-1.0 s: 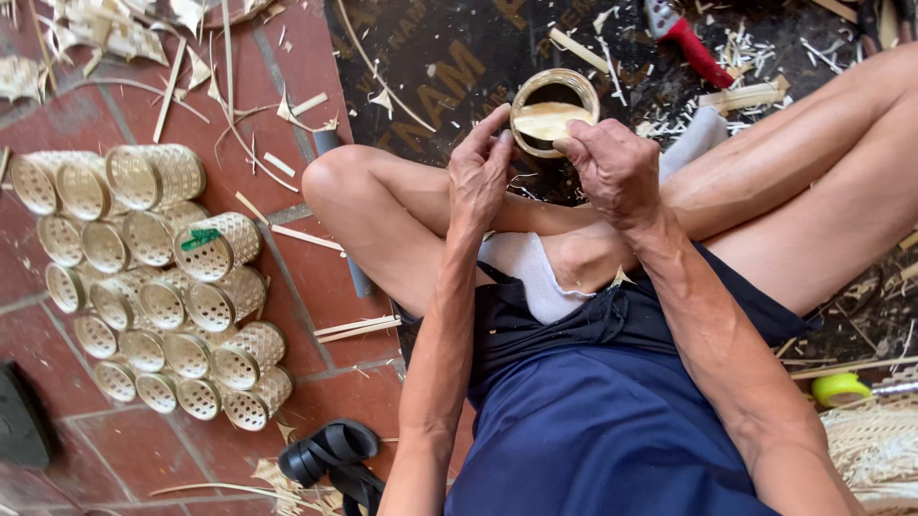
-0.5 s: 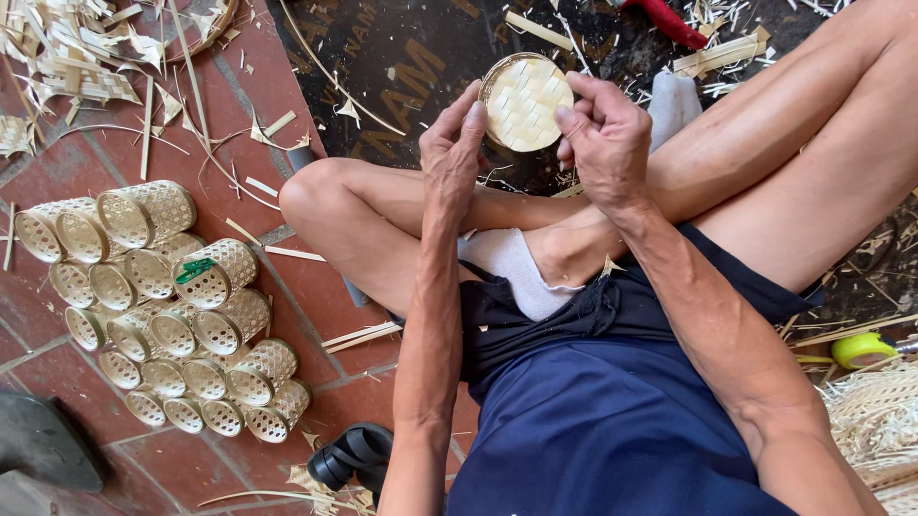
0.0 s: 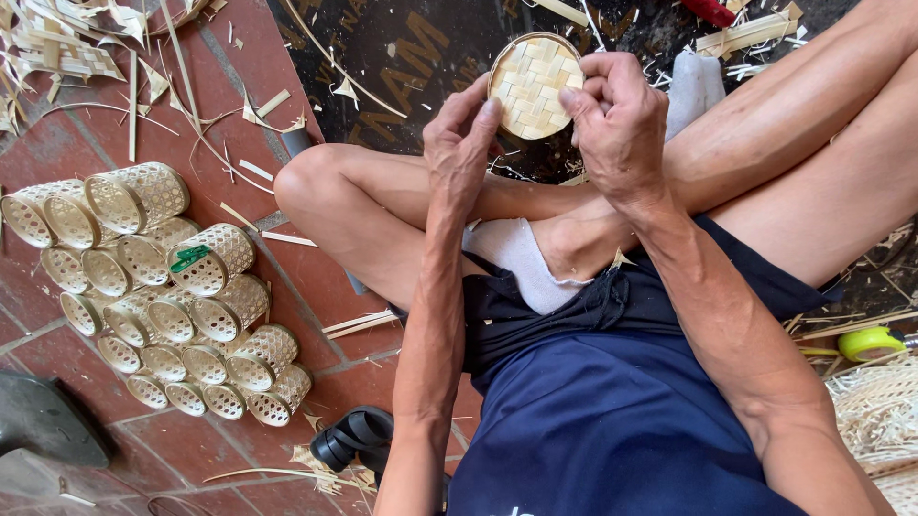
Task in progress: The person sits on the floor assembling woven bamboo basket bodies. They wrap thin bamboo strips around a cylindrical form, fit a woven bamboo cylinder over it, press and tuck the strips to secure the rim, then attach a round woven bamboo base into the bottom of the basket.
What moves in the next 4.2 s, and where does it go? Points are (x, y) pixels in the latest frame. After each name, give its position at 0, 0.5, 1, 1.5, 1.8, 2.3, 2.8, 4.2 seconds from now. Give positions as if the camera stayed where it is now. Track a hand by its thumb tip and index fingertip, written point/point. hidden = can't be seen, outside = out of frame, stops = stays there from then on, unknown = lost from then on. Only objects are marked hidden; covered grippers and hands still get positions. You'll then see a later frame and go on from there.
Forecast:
round woven bamboo base: (538, 89) (543, 84) (543, 78) (541, 68) (529, 80) (527, 84) (548, 109) (553, 97)
cylindrical woven bamboo basket body: (535, 86) (541, 81) (543, 75) (542, 63) (528, 76) (526, 81) (546, 103) (551, 94)
left hand: (497, 106)/(488, 73) (528, 128)/(496, 78) (543, 112)/(502, 79) (537, 88)/(499, 71) (534, 96)/(473, 60) (532, 99)/(473, 66) (531, 110)/(497, 92) (526, 71)/(519, 43)
right hand: (566, 88)/(579, 72) (570, 72)/(579, 51) (558, 68)/(580, 51) (549, 45)/(585, 33) (544, 81)/(565, 47) (545, 89)/(561, 51) (573, 57)/(567, 37) (552, 61)/(531, 32)

